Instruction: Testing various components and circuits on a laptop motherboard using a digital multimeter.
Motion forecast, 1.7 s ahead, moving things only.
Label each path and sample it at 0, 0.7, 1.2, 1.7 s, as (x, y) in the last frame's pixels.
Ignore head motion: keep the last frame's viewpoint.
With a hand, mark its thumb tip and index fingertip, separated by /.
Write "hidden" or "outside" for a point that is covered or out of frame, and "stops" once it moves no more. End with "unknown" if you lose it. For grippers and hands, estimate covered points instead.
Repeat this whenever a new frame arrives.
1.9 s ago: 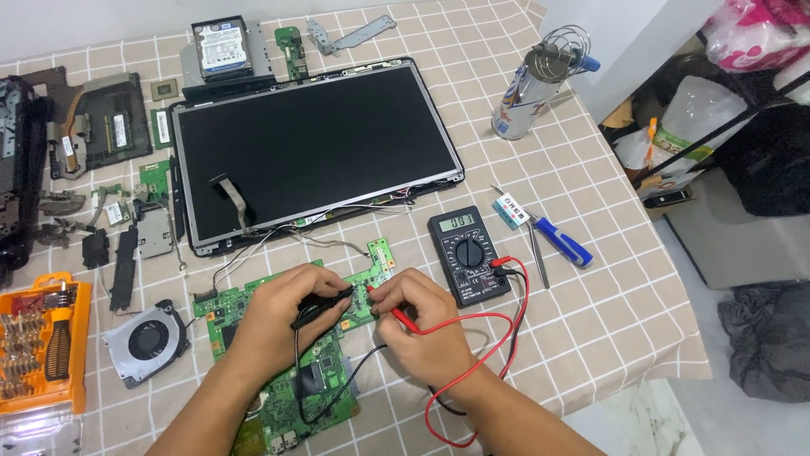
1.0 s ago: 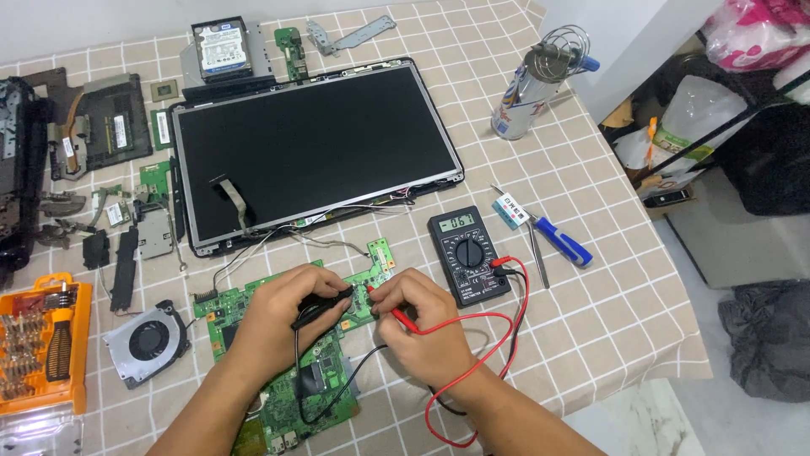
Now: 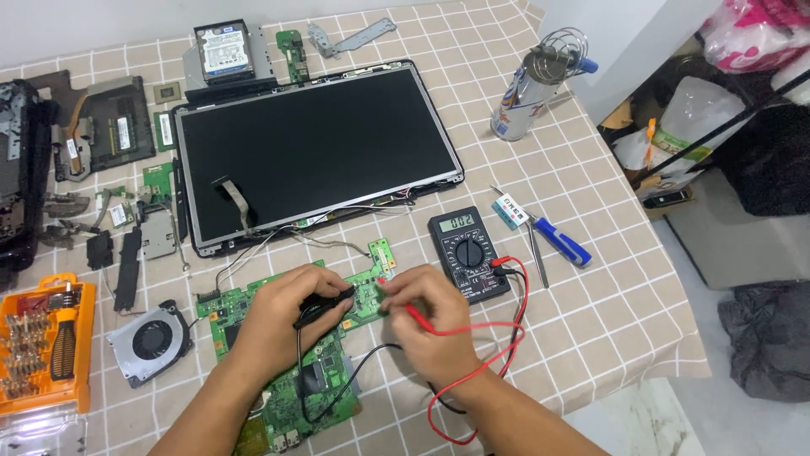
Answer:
red multimeter probe: (409, 309) (365, 336) (296, 381) (381, 389)
black multimeter probe: (324, 305) (316, 362) (271, 379) (360, 371)
left hand: (350, 305)/(342, 298) (348, 349)/(353, 319) (320, 417)/(313, 359) (348, 416)/(387, 361)
right hand: (399, 307)/(391, 307) (390, 377)/(377, 320) (384, 329)/(373, 277) (507, 441)/(344, 346)

